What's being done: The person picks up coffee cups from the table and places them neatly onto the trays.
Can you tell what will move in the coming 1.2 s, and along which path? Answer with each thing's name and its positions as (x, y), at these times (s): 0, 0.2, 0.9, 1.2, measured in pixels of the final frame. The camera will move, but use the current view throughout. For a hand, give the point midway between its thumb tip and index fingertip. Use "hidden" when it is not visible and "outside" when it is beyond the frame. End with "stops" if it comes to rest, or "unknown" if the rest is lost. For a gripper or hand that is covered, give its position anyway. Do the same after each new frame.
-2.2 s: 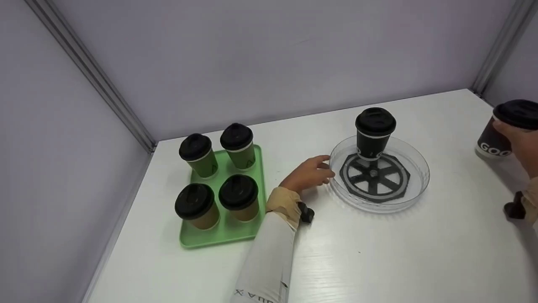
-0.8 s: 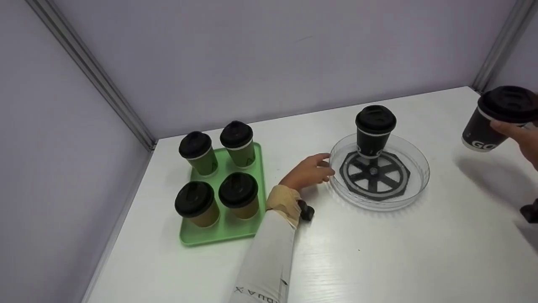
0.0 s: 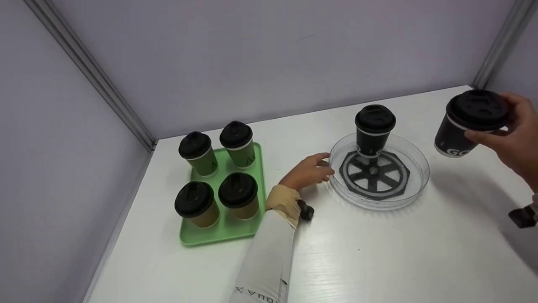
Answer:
black coffee cup with lid: (468, 124) (459, 127) (440, 135) (431, 138)
right hand: (476, 114) (467, 119) (446, 128) (436, 131)

